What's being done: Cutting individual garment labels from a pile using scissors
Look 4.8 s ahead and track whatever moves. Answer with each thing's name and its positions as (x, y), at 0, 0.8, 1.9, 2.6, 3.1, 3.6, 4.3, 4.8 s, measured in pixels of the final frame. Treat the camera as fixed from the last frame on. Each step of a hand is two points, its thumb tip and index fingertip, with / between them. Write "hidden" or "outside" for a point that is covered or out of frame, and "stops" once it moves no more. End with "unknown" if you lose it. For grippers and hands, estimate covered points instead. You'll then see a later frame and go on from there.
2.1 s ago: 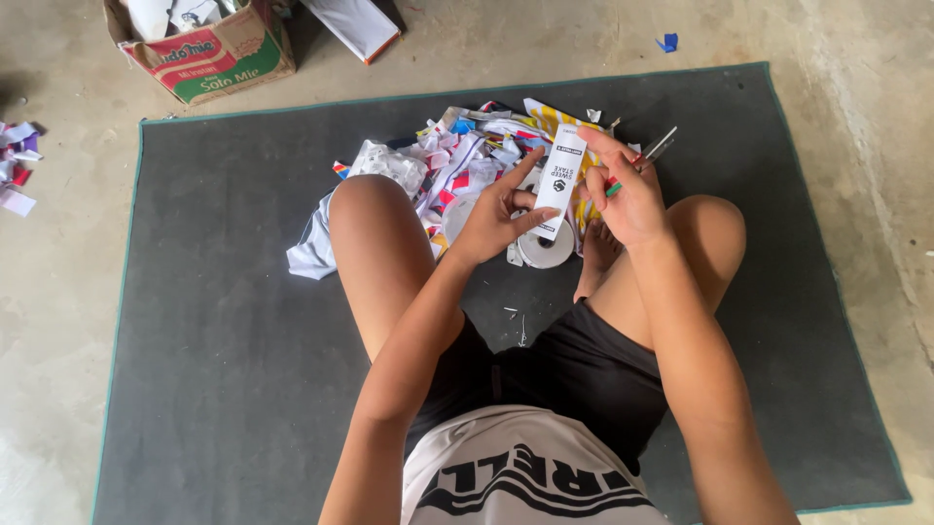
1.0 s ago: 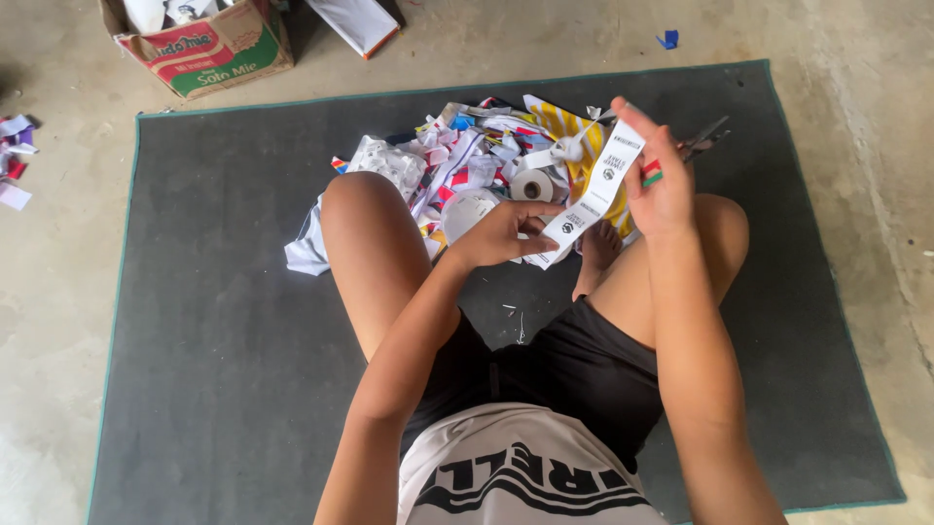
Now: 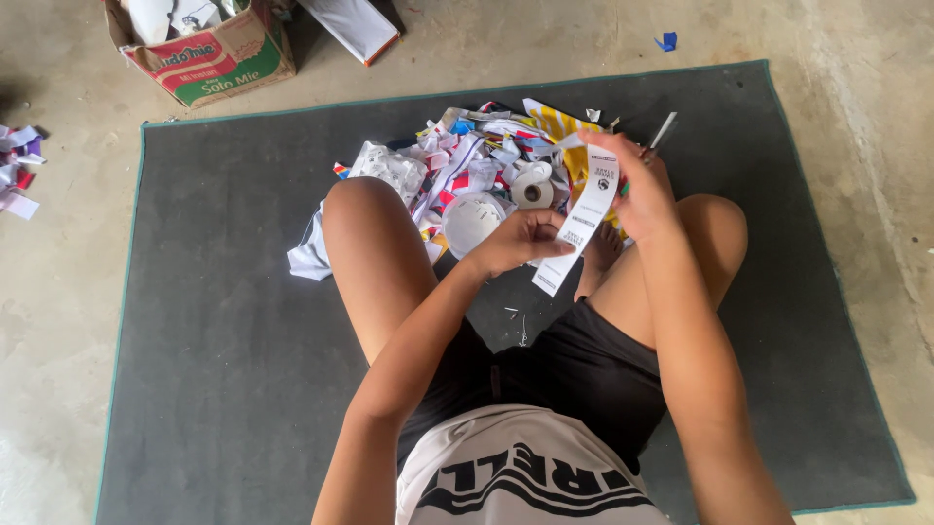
scissors with red and green handles: (649, 147) (589, 158) (566, 185) (558, 174) stops
white printed garment label strip: (587, 210) (524, 205) (530, 214) stops
left hand: (573, 254)/(577, 238) (528, 192)/(529, 157) (530, 205)/(536, 168) (543, 213)/(547, 171) (539, 215)/(542, 172) stops
right hand: (611, 131)/(587, 129) (588, 159)/(582, 154) (573, 167)/(585, 204) (558, 174)/(575, 205) stops

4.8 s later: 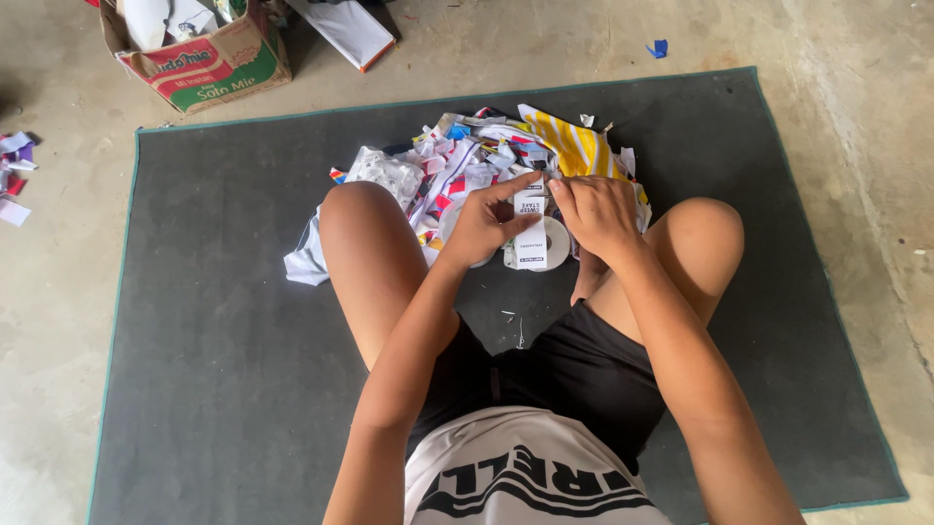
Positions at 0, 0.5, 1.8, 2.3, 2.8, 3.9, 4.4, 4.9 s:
scissors with red and green handles: (552, 176) (552, 176) (552, 177) (554, 175) (566, 176) (598, 159) (582, 170) (555, 205)
white printed garment label strip: (531, 223) (531, 224) (533, 226) (530, 223) (533, 216) (563, 176) (550, 183) (513, 188)
left hand: (533, 218)/(533, 178) (536, 221)/(537, 180) (537, 223)/(539, 180) (533, 219)/(532, 172) (540, 225)/(538, 168) (478, 216)/(478, 209) (538, 201)/(532, 163) (506, 179)/(492, 139)
right hand: (554, 182)/(570, 203) (550, 183)/(570, 206) (545, 186)/(564, 206) (549, 181)/(567, 210) (548, 174)/(568, 200) (574, 165)/(584, 170) (563, 177)/(570, 182) (537, 224)/(550, 224)

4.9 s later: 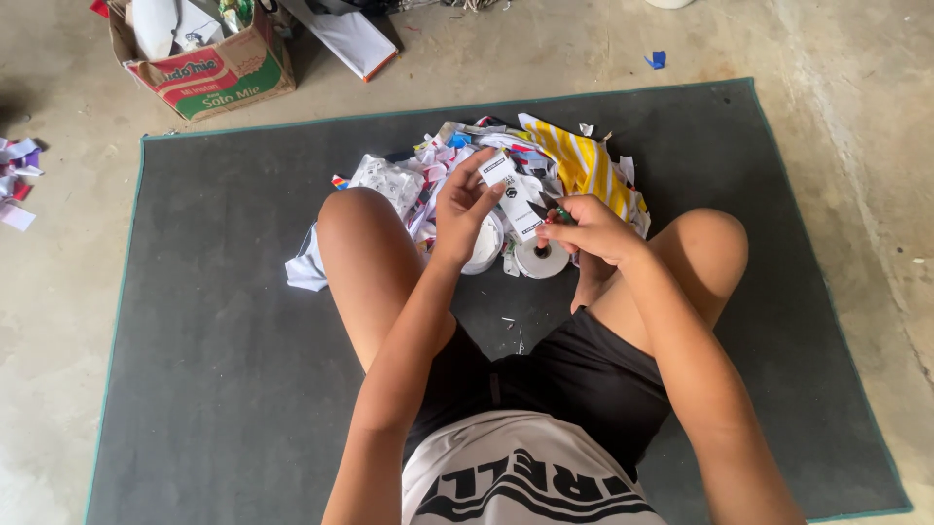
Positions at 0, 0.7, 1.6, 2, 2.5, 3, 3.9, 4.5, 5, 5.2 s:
scissors with red and green handles: (552, 213) (561, 194) (551, 186) stops
white printed garment label strip: (511, 195) (508, 205) (523, 221) stops
left hand: (503, 187)/(490, 148) (507, 198)/(502, 166) (531, 222)/(526, 177) stops
right hand: (534, 231)/(547, 232) (572, 205)/(564, 192) (552, 192)/(556, 196) (545, 196)/(552, 200) stops

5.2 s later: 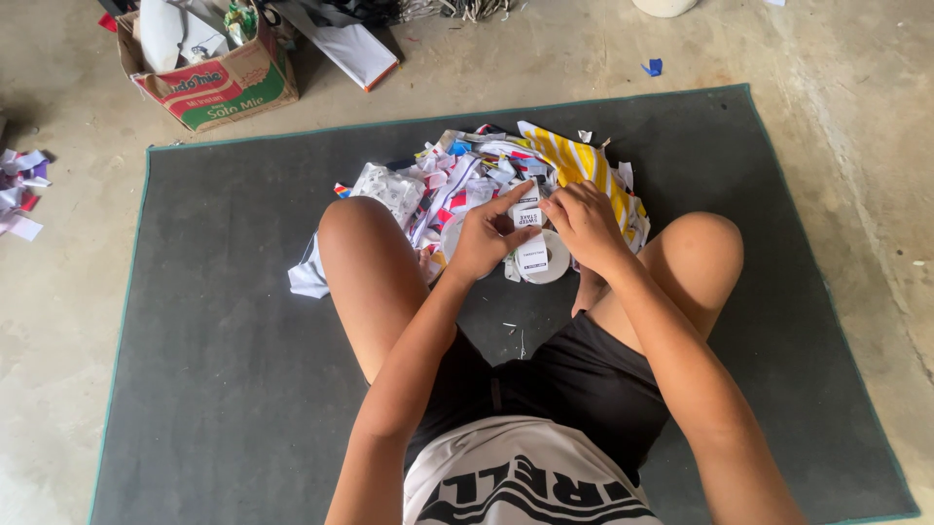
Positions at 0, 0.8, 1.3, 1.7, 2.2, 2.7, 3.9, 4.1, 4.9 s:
scissors with red and green handles: (546, 191) (546, 192) (547, 192) (553, 193) (593, 189) (624, 182) (622, 182) (601, 194) (627, 69)
white printed garment label strip: (530, 227) (532, 228) (532, 228) (524, 225) (525, 222) (559, 204) (561, 190) (544, 200) (556, 171)
left hand: (531, 232)/(525, 187) (534, 232)/(528, 186) (534, 232)/(529, 185) (532, 227)/(522, 176) (532, 231)/(526, 180) (542, 263)/(557, 228) (513, 193)/(507, 185) (545, 229)/(526, 170) (538, 241)/(536, 191)
right hand: (541, 203)/(553, 209) (537, 204)/(551, 209) (537, 206)/(550, 210) (554, 188)/(552, 205) (559, 200)/(547, 175) (592, 172)/(563, 157) (590, 168)/(558, 157) (572, 184)/(546, 175) (597, 50)/(571, 64)

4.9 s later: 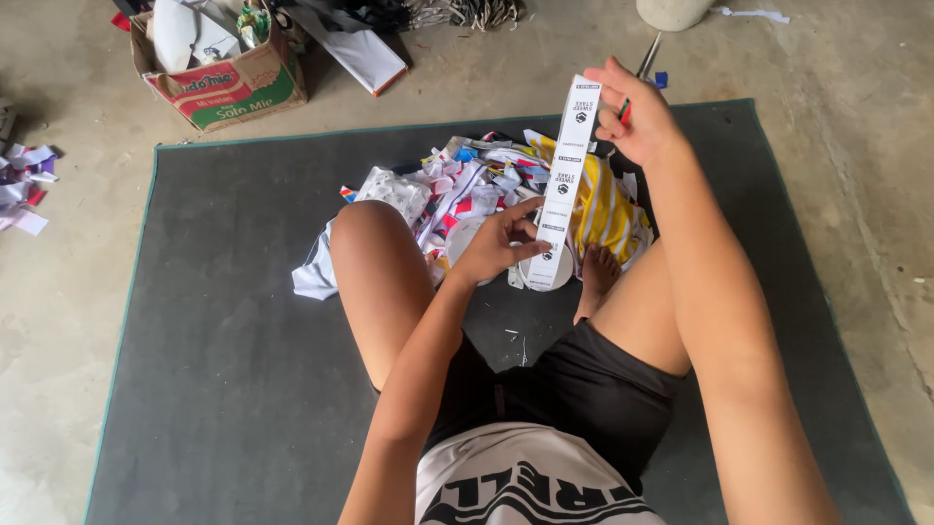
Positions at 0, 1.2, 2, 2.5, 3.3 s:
scissors with red and green handles: (638, 82) hidden (575, 179) (577, 185) (549, 185)
white printed garment label strip: (565, 179) (529, 211) (510, 212) (514, 215) (525, 215)
left hand: (545, 248)/(545, 199) (535, 207)/(505, 155) (515, 207)/(502, 172) (518, 214)/(509, 181) (536, 218)/(524, 172)
right hand: (610, 62)/(583, 75) (541, 213)/(539, 213) (564, 196)/(563, 183) (582, 165)/(574, 193) (553, 196)/(553, 203)

